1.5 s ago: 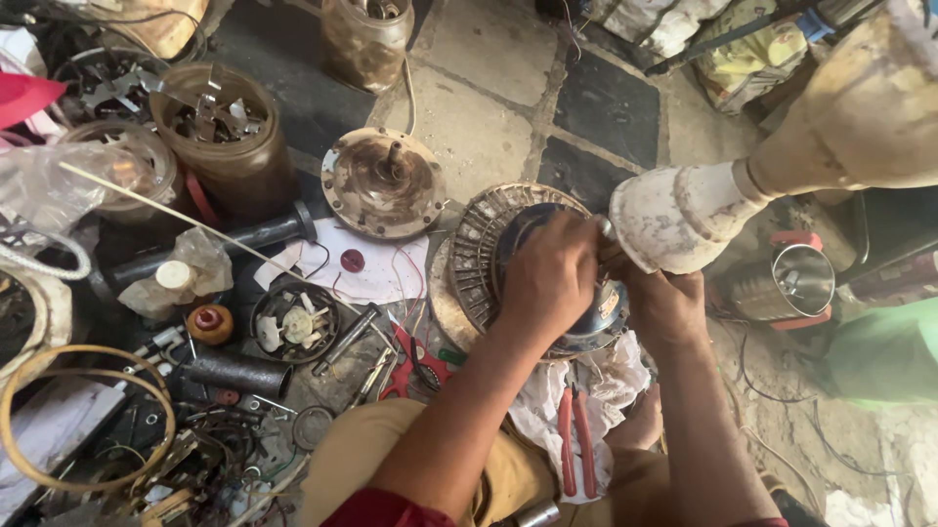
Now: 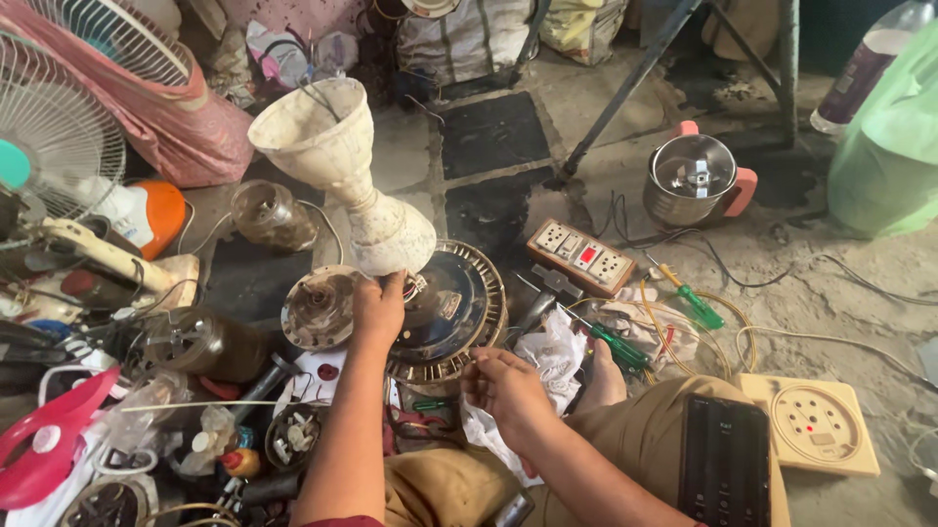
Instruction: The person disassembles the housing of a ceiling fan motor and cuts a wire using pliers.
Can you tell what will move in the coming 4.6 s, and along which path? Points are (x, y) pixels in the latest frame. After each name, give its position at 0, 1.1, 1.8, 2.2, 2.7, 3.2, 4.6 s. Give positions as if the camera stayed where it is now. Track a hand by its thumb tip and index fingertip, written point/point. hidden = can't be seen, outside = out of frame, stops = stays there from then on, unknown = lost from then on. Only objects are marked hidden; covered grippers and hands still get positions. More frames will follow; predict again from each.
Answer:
dark blue ceiling fan motor: (437, 310) (431, 315) (428, 316) (424, 318) (416, 320) (410, 322) (403, 314)
left hand: (402, 267)/(396, 257) (403, 269)/(397, 258) (402, 269)/(395, 259) (400, 269)/(393, 260) (400, 268)/(391, 259) (399, 269)/(390, 261) (408, 283)/(369, 261)
right hand: (484, 361)/(476, 353) (422, 276)/(424, 277) (410, 287)/(417, 275) (461, 276)/(458, 265) (413, 286)/(417, 271) (415, 282)/(423, 282) (483, 429)/(487, 399)

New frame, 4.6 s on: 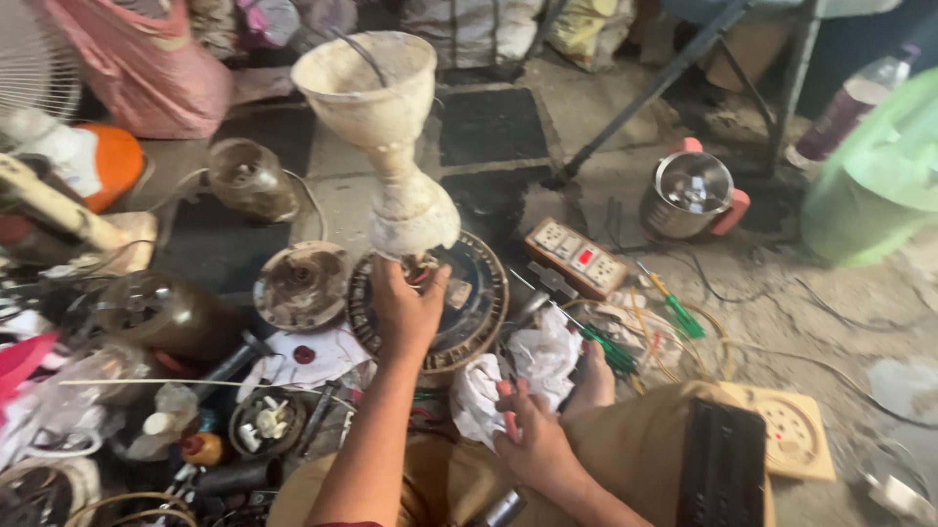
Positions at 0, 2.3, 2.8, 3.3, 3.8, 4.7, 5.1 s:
dark blue ceiling fan motor: (437, 300) (416, 312) (412, 309) (421, 308) (410, 313) (407, 307) (419, 305)
left hand: (444, 268)/(407, 240) (426, 275)/(390, 245) (424, 272)/(387, 239) (430, 272)/(396, 241) (423, 271)/(393, 240) (417, 269)/(397, 246) (433, 269)/(396, 239)

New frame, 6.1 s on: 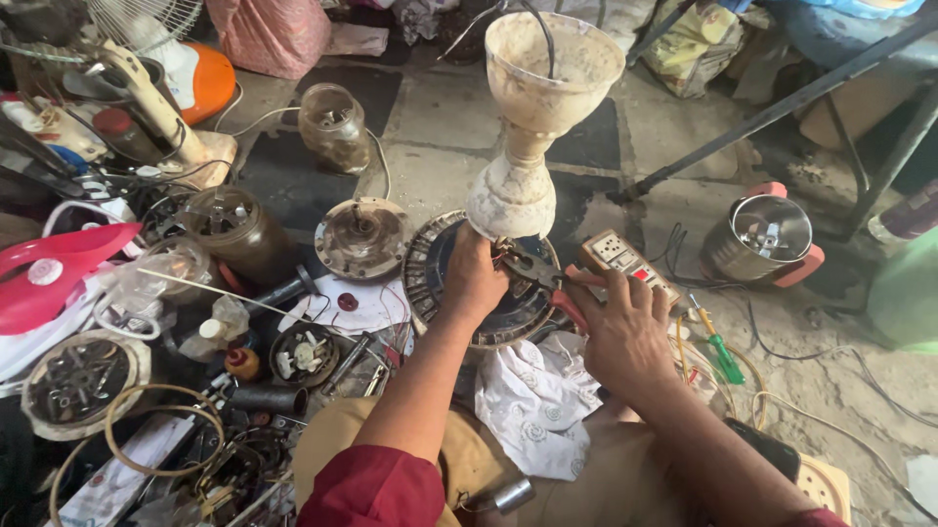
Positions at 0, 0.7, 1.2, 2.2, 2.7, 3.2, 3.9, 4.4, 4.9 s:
right hand: (595, 330)/(570, 281) (596, 307)/(572, 261) (570, 332)/(559, 283) (584, 330)/(559, 271) (586, 326)/(564, 269) (583, 306)/(571, 261) (566, 348)/(569, 291) (579, 329)/(583, 262) (574, 310)/(589, 252)

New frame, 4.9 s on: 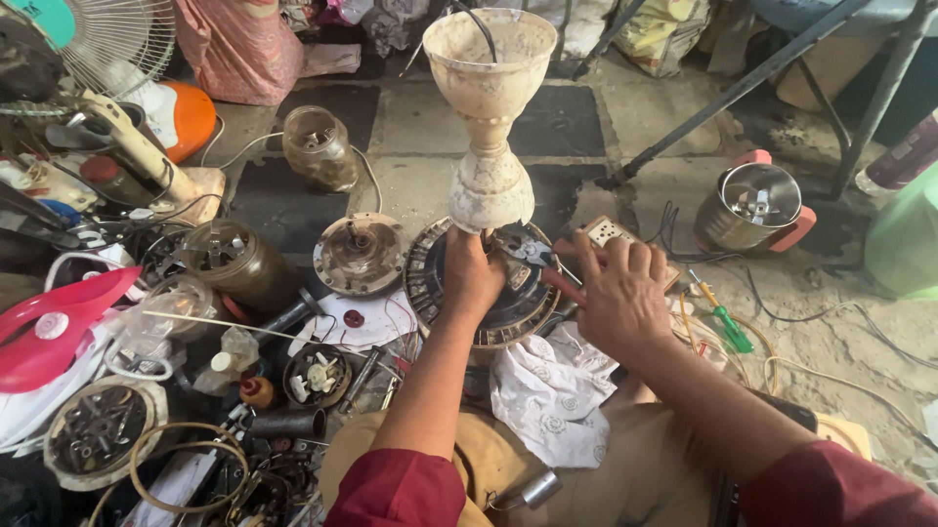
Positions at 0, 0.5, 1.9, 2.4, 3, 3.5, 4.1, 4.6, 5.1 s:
cream fan canopy and downrod: (490, 143) (492, 142) (502, 142) (523, 150) (501, 146) (495, 147) (484, 147) (479, 147) (458, 131)
red-handled pliers: (548, 263) (546, 265) (552, 256) (553, 272) (550, 254) (555, 260) (549, 468) (569, 464) (569, 464)
left hand: (496, 248)/(483, 205) (497, 245)/(483, 203) (499, 246)/(486, 207) (499, 247)/(492, 215) (500, 249)/(487, 210) (499, 253)/(489, 209) (501, 229)/(496, 207) (496, 226)/(487, 206) (484, 220)/(470, 199)
right hand: (571, 292)/(579, 233) (569, 292)/(579, 245) (605, 306)/(594, 237) (587, 331)/(573, 252) (603, 284)/(589, 219) (586, 284)/(596, 235) (570, 484)/(559, 466) (543, 330)/(550, 306) (518, 382)/(509, 357)

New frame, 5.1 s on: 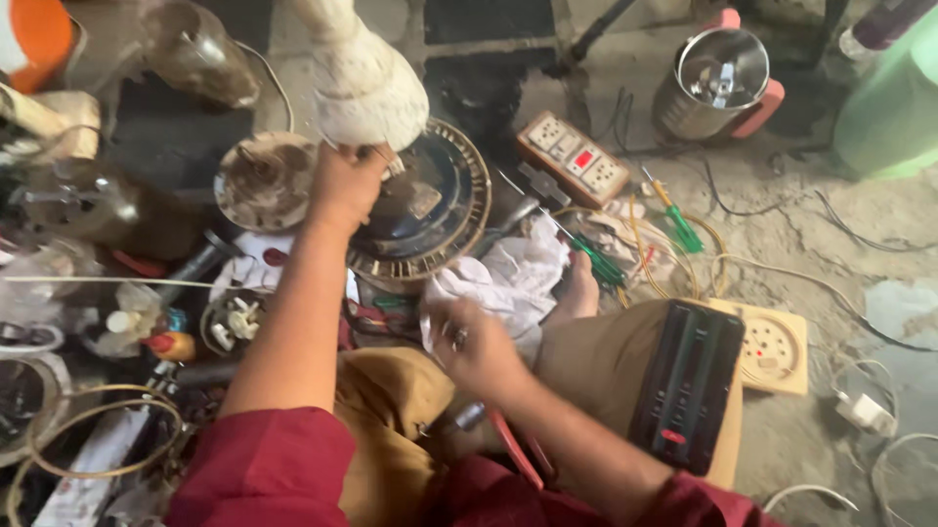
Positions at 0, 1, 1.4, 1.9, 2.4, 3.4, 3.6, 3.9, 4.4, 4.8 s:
cream fan canopy and downrod: (337, 32) (340, 38) (346, 48) (352, 55) (355, 53) (348, 59) (349, 60) (350, 57) (354, 54) (368, 56)
dark blue ceiling fan motor: (410, 199) (398, 200) (406, 209) (414, 218) (413, 220) (414, 212) (416, 211) (414, 207) (412, 212) (407, 215)
small yellow screwdriver: hidden (550, 274) (548, 250) (545, 212) (457, 165) (465, 156) (475, 146) (466, 149) stops
white cloth rag: (498, 293) (453, 319) (479, 319) stops
left hand: (390, 146)/(374, 121) (395, 142)/(386, 118) (398, 154)/(389, 131) (405, 158)/(391, 129) (407, 160)/(393, 127) (400, 166)/(396, 130) (401, 165)/(396, 128) (404, 161)/(393, 121) (399, 163)/(388, 129) (406, 162)/(399, 131)
right hand: (444, 326)/(431, 302) (493, 279)/(489, 274) (538, 288)/(540, 278) (549, 251)/(547, 233) (430, 182)/(433, 194) (437, 171)/(439, 179) (439, 163)/(447, 163) (434, 174)/(443, 166) (431, 178)/(437, 168) (428, 180)/(436, 172)

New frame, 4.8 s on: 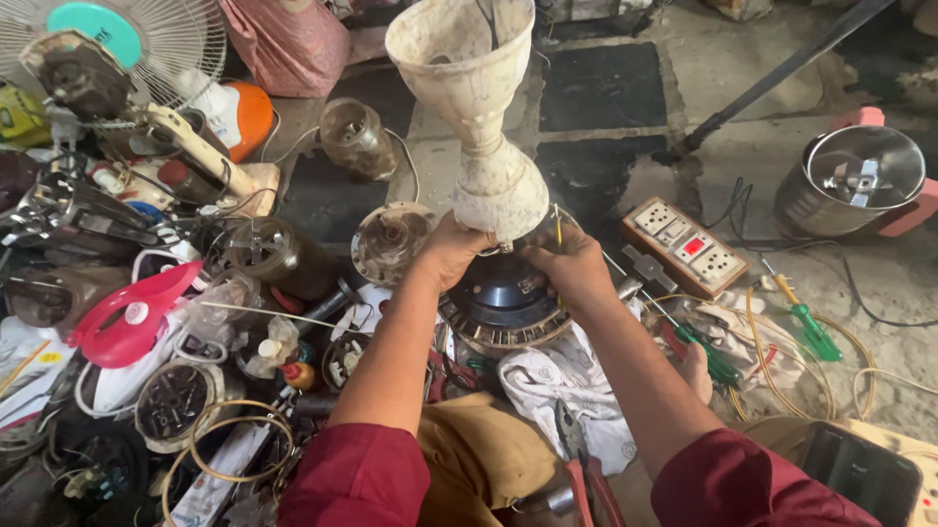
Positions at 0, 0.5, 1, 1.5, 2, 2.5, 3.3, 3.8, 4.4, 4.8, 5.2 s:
cream fan canopy and downrod: (482, 143) (484, 145) (502, 151) (478, 139) (481, 136) (481, 138) (484, 140) stops
small yellow screwdriver: (558, 230) (560, 231) (564, 234) (541, 290) (527, 279) (525, 274) (523, 272) (541, 271) (554, 214) stops
right hand: (525, 251)/(534, 244) (523, 250)/(532, 244) (525, 247)/(531, 231) (544, 305)/(545, 290) (531, 296)/(533, 278) (539, 289)/(532, 279) (536, 286)/(526, 282) (541, 280)/(541, 278) (526, 238)/(530, 219) stops

